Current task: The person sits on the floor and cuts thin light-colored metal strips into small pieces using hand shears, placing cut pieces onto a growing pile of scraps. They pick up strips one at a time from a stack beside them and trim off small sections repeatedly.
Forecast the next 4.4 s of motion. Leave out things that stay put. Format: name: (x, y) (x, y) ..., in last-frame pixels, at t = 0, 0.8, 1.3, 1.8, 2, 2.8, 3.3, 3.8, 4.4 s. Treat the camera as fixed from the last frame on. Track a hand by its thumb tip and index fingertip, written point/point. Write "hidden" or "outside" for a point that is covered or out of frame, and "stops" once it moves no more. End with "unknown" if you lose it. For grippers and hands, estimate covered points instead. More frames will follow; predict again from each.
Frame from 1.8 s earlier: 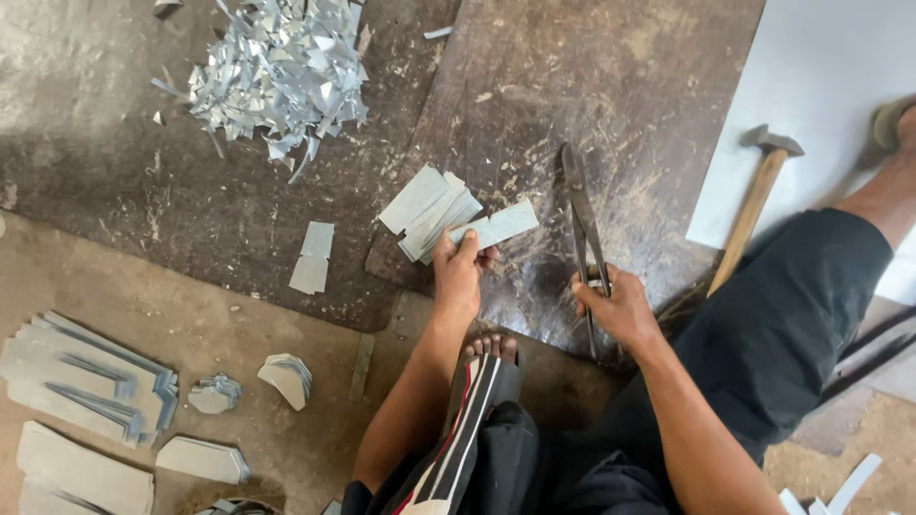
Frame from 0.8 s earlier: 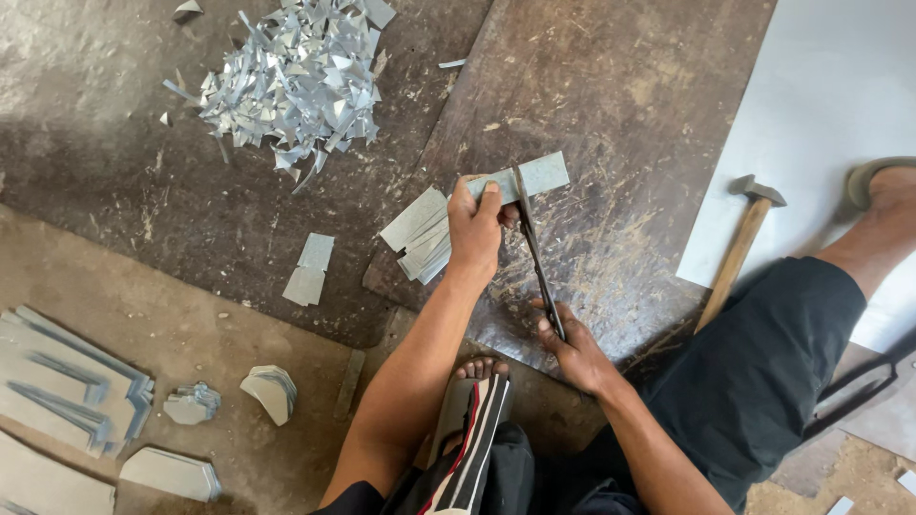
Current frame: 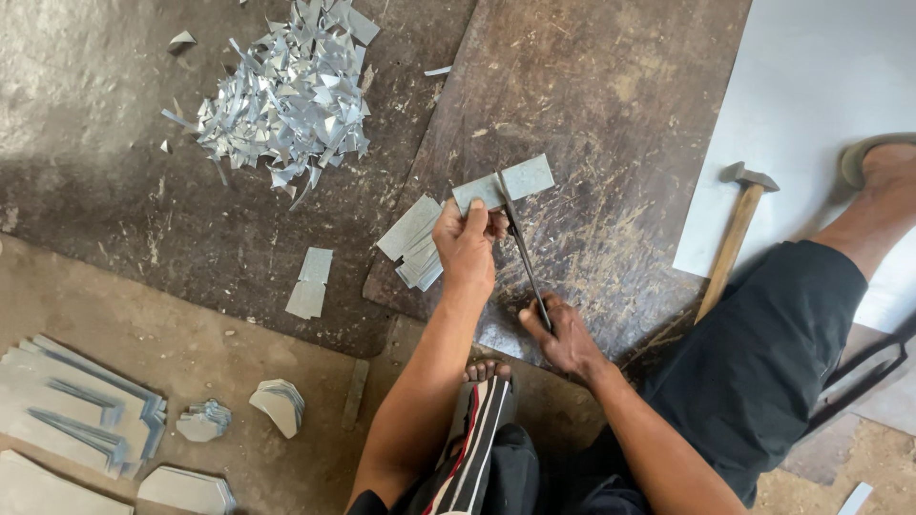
long dark metal hand shears: (524, 255) (517, 268) (524, 274) (527, 281) (521, 283) (587, 252) (593, 227) stops
small bundle of notched metal strips: (504, 185) (489, 202) (501, 207) (516, 223) (512, 228) (518, 251) (552, 248) (568, 273) (577, 271)
left hand: (478, 200)/(484, 201) (460, 195)/(466, 196) (476, 200)/(479, 204) (491, 217)/(489, 206) (489, 223)/(490, 216) (494, 246)/(498, 250) (546, 255)/(539, 245) (566, 276)/(567, 282) (531, 207)/(513, 202)
right hand: (522, 311)/(533, 313) (517, 310)/(513, 295) (528, 311)/(523, 298) (544, 329)/(533, 313) (539, 332)/(536, 313) (584, 309)/(604, 327) (567, 271)/(561, 276) (589, 294)/(579, 293) (593, 291)/(585, 286)

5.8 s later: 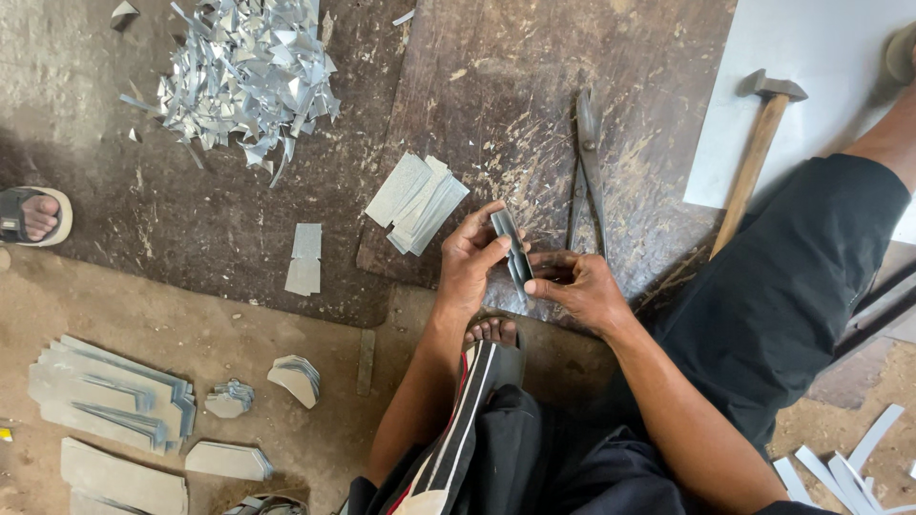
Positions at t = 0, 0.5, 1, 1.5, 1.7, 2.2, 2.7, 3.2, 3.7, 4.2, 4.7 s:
small bundle of notched metal strips: (511, 252) (394, 256) (312, 239) (306, 254) stops
notched metal template strip: hidden (555, 243) (507, 228) (489, 250) (507, 253) (539, 241) (541, 232) (531, 258) (545, 251) (541, 255) (560, 245)
small bundle of rectangular metal strips: hidden hidden hidden hidden hidden (375, 179) (451, 228) (479, 248) (477, 250) (512, 254) (538, 258)
left hand: (507, 237)/(503, 200) (358, 243)/(351, 230) (271, 224)/(231, 214) (341, 201)/(304, 179) (374, 191)/(342, 155) (379, 190)/(357, 179) (448, 226)/(463, 212) (476, 245)/(484, 230) (477, 249)/(482, 239) (490, 249)/(493, 247) (385, 182)/(376, 161)
right hand: (529, 288)/(531, 261) (546, 282)/(550, 256) (509, 267)/(514, 246) (503, 269)/(507, 249) (505, 274)/(511, 253) (538, 283)/(547, 262) (537, 247)/(535, 249) (535, 266)/(539, 260) (536, 256)/(536, 247) (534, 257)/(533, 244) (551, 250)/(549, 238)

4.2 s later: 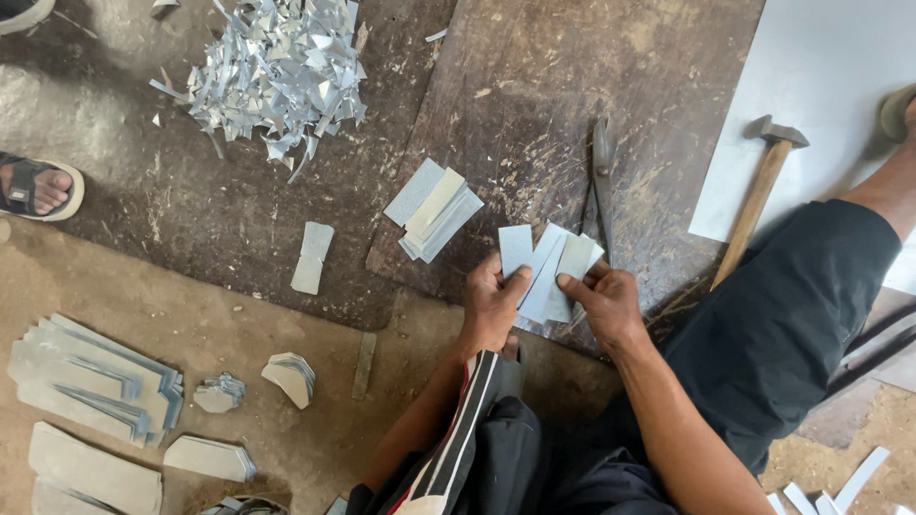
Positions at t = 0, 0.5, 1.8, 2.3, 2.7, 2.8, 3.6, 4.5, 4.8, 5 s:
small bundle of rectangular metal strips: (544, 275) (564, 281) (530, 229) (523, 232) (511, 242) (526, 247) (535, 245) (595, 276) (581, 278) (572, 277)
left hand: (523, 268)/(526, 265) (425, 192)/(418, 171) (495, 252)/(501, 237) (500, 246)/(498, 242) (509, 256)/(508, 250) (513, 258)/(512, 253) (529, 263)/(530, 252) (571, 270)/(571, 266) (564, 273)/(563, 269) (556, 271)/(554, 265)
right hand: (565, 279)/(563, 267) (578, 274)/(576, 262) (547, 270)/(566, 275) (542, 273)/(549, 272) (685, 168)/(745, 119) outside outside (617, 273)/(610, 284) (597, 277)/(594, 280) (594, 297)/(595, 259)

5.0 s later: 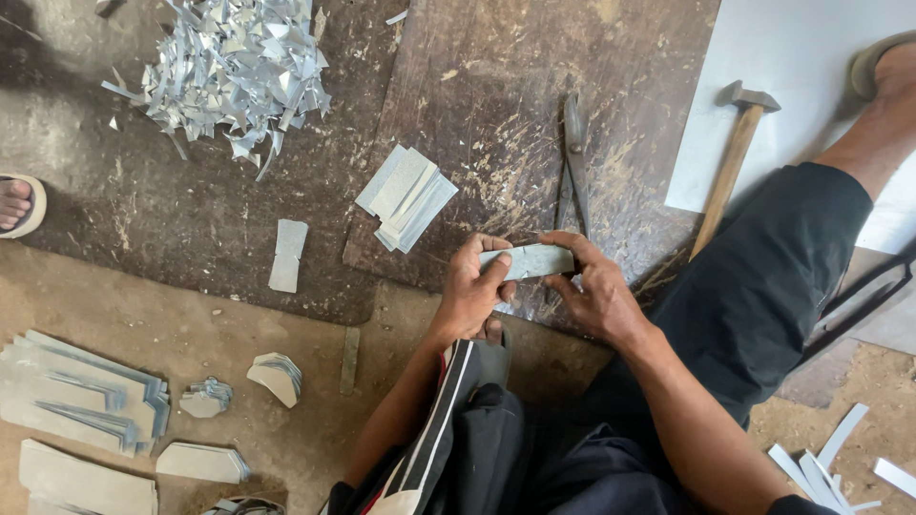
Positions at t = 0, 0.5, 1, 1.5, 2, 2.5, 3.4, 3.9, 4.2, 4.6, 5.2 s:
long dark metal hand shears: (572, 169) (572, 169) (569, 168) (551, 185) (516, 179) (490, 191) (484, 191) (475, 183) (469, 185) (467, 190) (524, 222)
small bundle of rectangular metal strips: (527, 262) (534, 264) (481, 226) (433, 207) (394, 104) (438, 111) (440, 117) (423, 110) (419, 112) (419, 116) (398, 130)
left hand: (510, 257)/(509, 250) (514, 260)/(514, 247) (464, 234)/(464, 229) (416, 212)/(416, 208) (377, 109)/(379, 109) (418, 114)/(420, 115) (423, 126)/(425, 119) (418, 128)/(418, 125) (414, 131)/(414, 130) (414, 135)/(415, 133) (398, 143)/(397, 144)
right hand: (549, 281)/(547, 241) (557, 266)/(555, 263) (546, 245)/(583, 253) (535, 234)/(524, 236) (513, 246)/(507, 253) (493, 251)/(492, 240) (490, 242)/(497, 244) (483, 240)/(477, 221) (475, 247)/(474, 220) (469, 237)/(471, 232) (525, 262)/(513, 258)

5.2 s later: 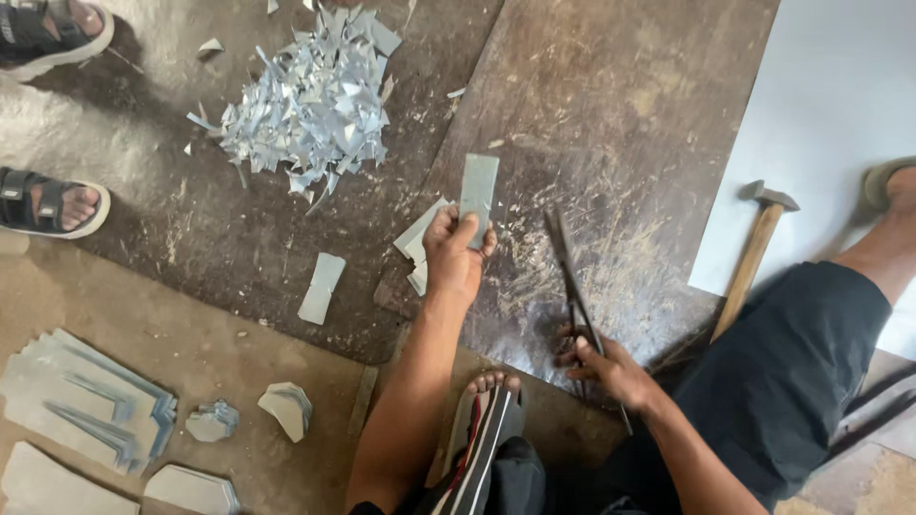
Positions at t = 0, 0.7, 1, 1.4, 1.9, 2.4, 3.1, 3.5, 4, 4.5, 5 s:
long dark metal hand shears: (572, 293) (593, 250) (593, 250) (593, 250) (593, 250) (593, 250) (593, 250) (586, 263) (623, 270) (549, 300) (542, 298)
small bundle of rectangular metal strips: (477, 200) (536, 230) (520, 234) (525, 237) (524, 243) (530, 247) (520, 244) (513, 235) (499, 203) (517, 220) (522, 234)
left hand: (475, 212)/(474, 212) (528, 244)/(526, 241) (513, 246)/(508, 243) (515, 250)/(510, 246) (518, 254)/(515, 252) (524, 258)/(520, 254) (518, 256)/(515, 255) (500, 244)/(499, 242) (486, 212)/(487, 210) (502, 228)/(502, 225) (507, 240)/(505, 239)
right hand: (574, 333)/(558, 327) (537, 241)/(537, 240) (524, 245)/(526, 244) (526, 251)/(531, 253) (529, 259)/(534, 258) (534, 258)/(538, 255) (541, 264)/(554, 260) (582, 317)/(592, 303) (585, 324)/(585, 346) (563, 360)/(552, 346) (551, 355)/(540, 340)

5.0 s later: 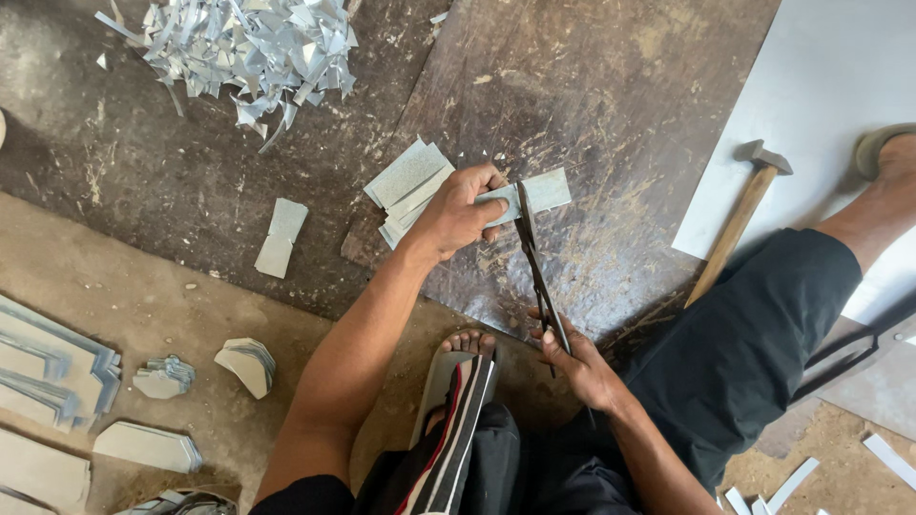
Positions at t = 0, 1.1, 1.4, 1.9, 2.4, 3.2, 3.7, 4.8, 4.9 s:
long dark metal hand shears: (537, 269) (538, 276) (590, 255) (606, 226) stops
small bundle of rectangular metal strips: (522, 197) (520, 199) (495, 184) (545, 225) (538, 231) (546, 231) (552, 246) (523, 231) (519, 232)
left hand: (504, 204)/(503, 203) (501, 210)/(503, 206) (483, 207)/(483, 200) (537, 243)/(535, 236) (527, 245)/(529, 238) (538, 246)/(536, 242) (537, 261)/(537, 248) (513, 245)/(510, 241) (509, 245)/(508, 241)
right hand: (544, 333)/(531, 313) (553, 342)/(545, 324) (580, 303)/(566, 303) (565, 249)/(559, 244) (552, 252)/(548, 251) (555, 253)/(554, 247) (549, 255)/(550, 255) (530, 244)/(533, 248) (541, 232)/(543, 233)

